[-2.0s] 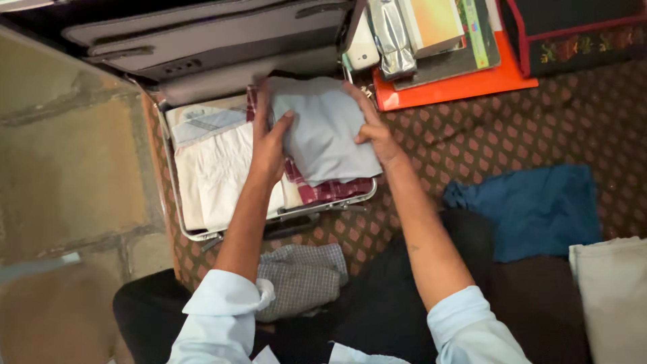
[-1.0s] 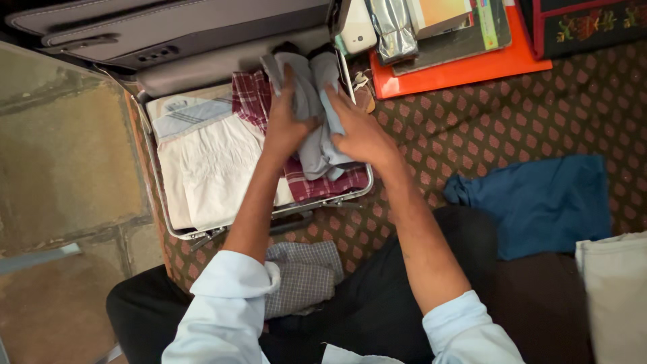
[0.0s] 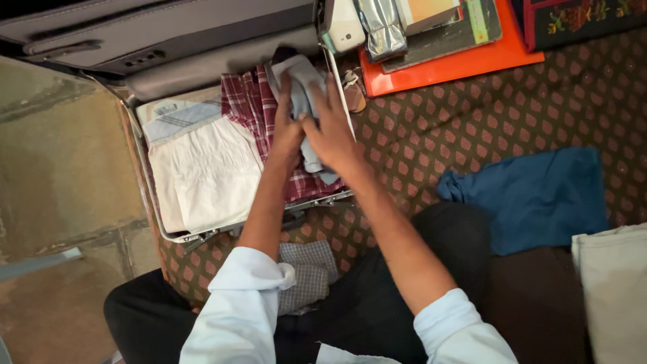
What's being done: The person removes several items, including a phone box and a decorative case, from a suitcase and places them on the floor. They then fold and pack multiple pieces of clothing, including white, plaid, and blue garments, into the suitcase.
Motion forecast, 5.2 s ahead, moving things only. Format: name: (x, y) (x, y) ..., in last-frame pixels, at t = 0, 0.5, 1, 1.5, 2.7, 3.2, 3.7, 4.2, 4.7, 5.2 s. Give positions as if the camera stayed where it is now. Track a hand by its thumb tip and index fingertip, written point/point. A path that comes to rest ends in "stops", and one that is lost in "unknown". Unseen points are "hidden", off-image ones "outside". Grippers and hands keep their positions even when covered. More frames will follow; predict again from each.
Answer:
light grey folded garment: (303, 96) (307, 99) (310, 100) (317, 118) (309, 123) (325, 115) (323, 111) (316, 114) stops
left hand: (312, 116)/(285, 72) (308, 117)/(283, 72) (308, 121)/(284, 82) (316, 140)/(291, 92) (319, 80)/(313, 64) (322, 67)/(318, 51) (329, 120)/(316, 82) (303, 114)/(285, 82) (298, 117)/(279, 83) (294, 127)/(285, 98)
right hand: (304, 116)/(315, 78) (304, 113)/(324, 79) (302, 148)/(300, 107) (337, 174)/(318, 136) (311, 166)/(311, 145) (315, 171)/(302, 139) (308, 178)/(296, 154) (321, 181)/(296, 155) (316, 179)/(298, 149) (314, 178)/(297, 148)

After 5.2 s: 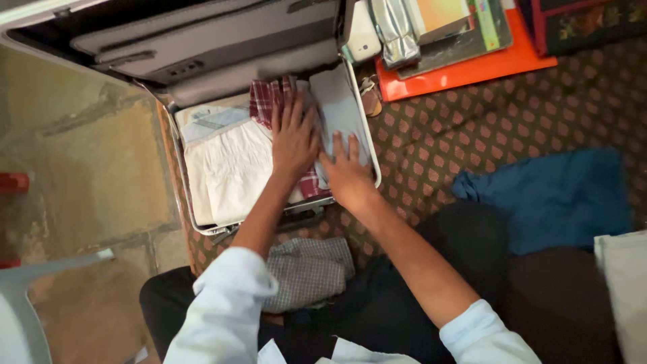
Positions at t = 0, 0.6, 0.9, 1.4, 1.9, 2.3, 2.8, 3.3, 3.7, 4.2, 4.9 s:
light grey folded garment: (337, 116) (328, 118) (331, 112) (315, 130) (315, 130) (315, 130) (315, 130) (315, 130) (315, 130) (315, 130) hidden
blue folded garment: (551, 199) (551, 199) (551, 199) (551, 199) (602, 244) (601, 247) (590, 238) (587, 218) (559, 203) (420, 120) (318, 134)
left hand: (319, 129)/(311, 102) (322, 174)/(309, 124) (325, 168)/(315, 124) (518, 212)/(520, 184) (581, 234)/(573, 203) (589, 226)/(596, 210) (575, 209)/(593, 183) (546, 209)/(582, 197) (525, 197)/(549, 179) (383, 143)/(383, 109) (292, 142)/(279, 116)
right hand: (337, 178)/(321, 150) (323, 187)/(320, 153) (347, 174)/(350, 146) (637, 195)/outside outside outside (630, 279)/outside (599, 236)/outside (570, 218)/(636, 204) (431, 153)/(472, 85) (329, 134)/(346, 91)

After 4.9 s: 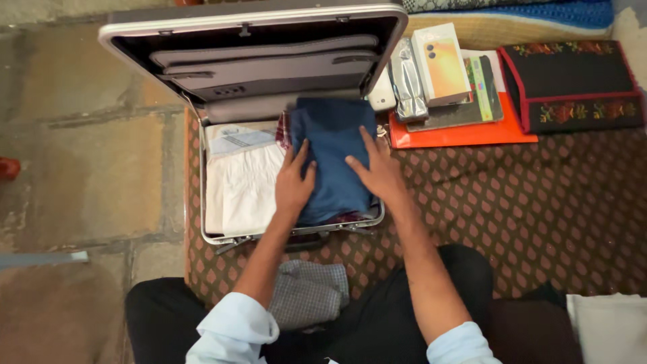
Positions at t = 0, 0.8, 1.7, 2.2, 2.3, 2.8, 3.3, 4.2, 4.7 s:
blue folded garment: (334, 160) (326, 152) (320, 160) (320, 161) (319, 157) (317, 153) (318, 153) (316, 158) (319, 159)
left hand: (313, 163)/(304, 139) (325, 152)/(309, 120) (327, 159)/(307, 123) (326, 186)/(304, 138) (322, 213)/(308, 158) (311, 219)/(312, 169) (312, 221)/(310, 167) (342, 109)/(348, 99) (340, 113)/(331, 103)
right hand: (348, 159)/(366, 125) (326, 163)/(336, 129) (316, 145)/(341, 116) (340, 201)/(343, 160) (343, 204)/(344, 160) (358, 204)/(340, 159) (357, 205)/(340, 159) (330, 164)/(347, 137) (329, 164)/(347, 136)

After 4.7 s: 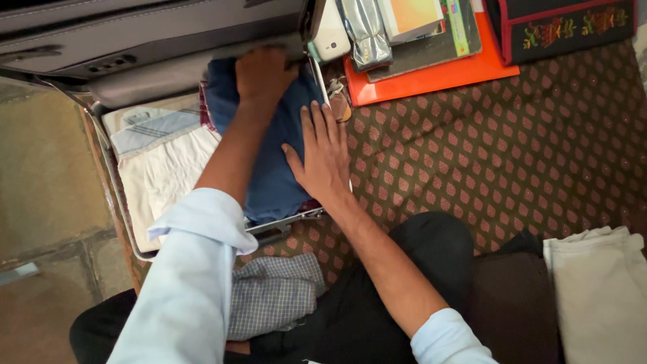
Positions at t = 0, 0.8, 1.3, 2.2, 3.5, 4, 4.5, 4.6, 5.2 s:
blue folded garment: (271, 142) (271, 143) (270, 136) (285, 130) (273, 128) (271, 130) (273, 130) (276, 132) (283, 106)
left hand: (297, 69)/(284, 56) (310, 91)/(297, 72) (252, 80)/(235, 57) (258, 77)/(240, 66) (259, 136)/(235, 104) (261, 124)/(231, 87) (262, 124)/(231, 88) (265, 125)/(234, 89) (419, 214)/(429, 198)
right hand: (286, 146)/(305, 107) (277, 153)/(302, 112) (282, 150)/(305, 106) (268, 158)/(286, 109) (264, 165)/(284, 106) (263, 163)/(284, 108) (261, 165)/(284, 110) (265, 165)/(287, 112) (474, 244)/(483, 226)

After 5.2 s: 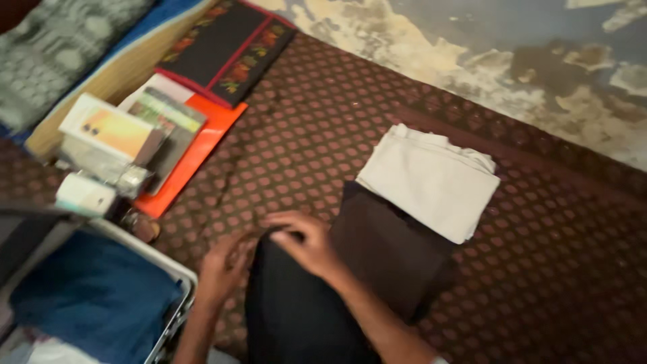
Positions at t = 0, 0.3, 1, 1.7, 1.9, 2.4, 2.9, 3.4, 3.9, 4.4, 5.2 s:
off-white folded trousers: (430, 182) (430, 182) (414, 181) (418, 176) (401, 159) (276, 155) (148, 311) (78, 359) outside outside outside
left hand: (250, 248)/(247, 232) (333, 197)/(333, 185) (378, 162)/(362, 155) (400, 165)/(393, 128) (398, 160)/(390, 122) (255, 187)/(220, 146) outside outside outside outside outside
right hand: (277, 235)/(271, 221) (445, 217)/(458, 203) (457, 225)/(473, 215) (453, 225)/(464, 216) (457, 218)/(458, 213) (270, 253)/(250, 254) (148, 267)/(127, 276) (32, 335)/outside outside outside outside/(11, 342)

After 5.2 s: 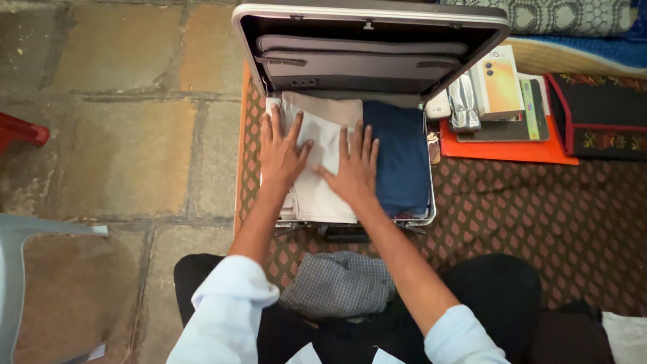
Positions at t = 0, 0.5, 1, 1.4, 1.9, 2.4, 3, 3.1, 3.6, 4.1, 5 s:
off-white folded trousers: (318, 160) (315, 163) (313, 164) (308, 160) (291, 155) (279, 135) hidden hidden hidden (267, 122) (267, 122)
white patterned garment: (627, 339) (627, 339) (627, 339) (627, 339) (627, 339) (627, 339) (627, 339) outside outside outside (331, 141)
left hand: (313, 144)/(297, 114) (309, 139)/(289, 117) (320, 132)/(318, 109) (326, 129)/(313, 110) (295, 152)/(282, 129) (319, 170)/(310, 155) (594, 282)/(582, 273) (608, 296)/(592, 280) (629, 315)/(618, 294) (623, 284)/(633, 261) (335, 213)/(295, 189)
right hand: (314, 168)/(344, 128) (312, 150)/(336, 115) (315, 154)/(330, 116) (311, 201)/(326, 159) (336, 211)/(324, 186) (384, 224)/(386, 207) outside outside outside outside (394, 119)/(364, 90)

